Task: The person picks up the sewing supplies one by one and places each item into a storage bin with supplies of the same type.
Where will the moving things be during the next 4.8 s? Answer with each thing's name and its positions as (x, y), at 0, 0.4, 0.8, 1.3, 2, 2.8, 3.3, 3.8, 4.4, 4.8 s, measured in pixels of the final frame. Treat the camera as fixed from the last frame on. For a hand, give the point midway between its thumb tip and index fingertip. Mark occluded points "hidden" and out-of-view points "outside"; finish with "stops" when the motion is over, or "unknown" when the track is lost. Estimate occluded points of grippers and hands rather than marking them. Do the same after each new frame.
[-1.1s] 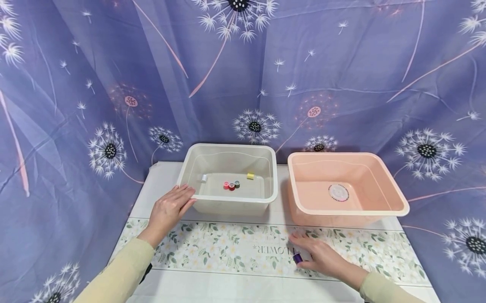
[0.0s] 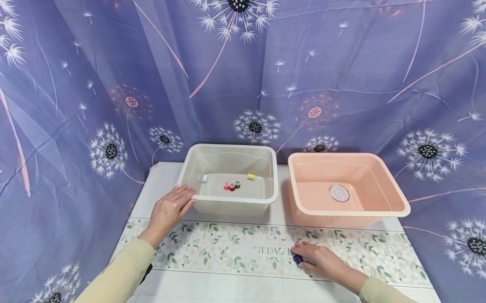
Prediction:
purple thread spool: (298, 259) (295, 256) (287, 249) (279, 243) (271, 227) (257, 199) (247, 185) (239, 175) stops
right hand: (297, 257) (296, 255) (287, 248) (280, 242) (271, 225) (258, 198) (248, 185) (239, 176) stops

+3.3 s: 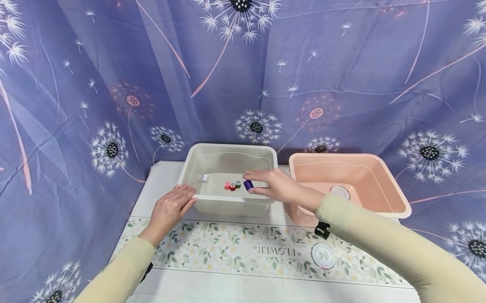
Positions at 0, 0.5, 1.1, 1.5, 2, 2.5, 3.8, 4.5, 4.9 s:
purple thread spool: (248, 185) (240, 175) (239, 172) (240, 172) (242, 172) (245, 194) stops
right hand: (248, 185) (240, 176) (239, 173) (241, 173) (243, 174) (244, 172) (253, 175) (259, 182) (267, 187)

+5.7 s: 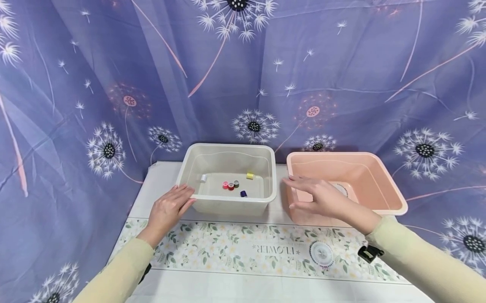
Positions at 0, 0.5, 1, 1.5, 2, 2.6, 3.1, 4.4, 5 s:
left hand: (197, 196) (197, 196) (197, 196) (198, 195) (198, 193) (204, 196) (215, 206) (250, 228) (264, 235)
right hand: (291, 194) (309, 200) (326, 201) (343, 202) (355, 204) (363, 207) (370, 211) stops

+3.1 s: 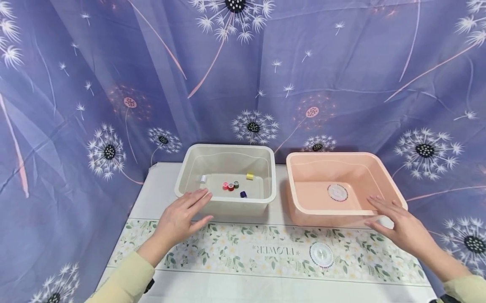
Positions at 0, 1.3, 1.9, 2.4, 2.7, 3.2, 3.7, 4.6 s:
left hand: (214, 206) (249, 228) (264, 235) (276, 239) (285, 241) (295, 241) (304, 245) (317, 253)

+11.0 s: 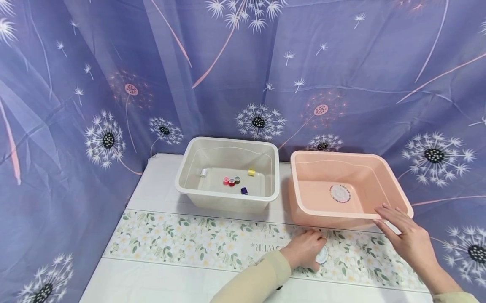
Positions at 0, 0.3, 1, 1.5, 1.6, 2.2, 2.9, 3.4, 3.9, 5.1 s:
round white pin wheel: (320, 254) (319, 255) (322, 256) (327, 255) (328, 254) (332, 232) (333, 207) (334, 196) (332, 189) (333, 188)
left hand: (324, 254) (325, 254) (328, 256) (333, 254) (334, 253) (338, 231) (341, 207) (342, 196) (338, 188) (337, 190)

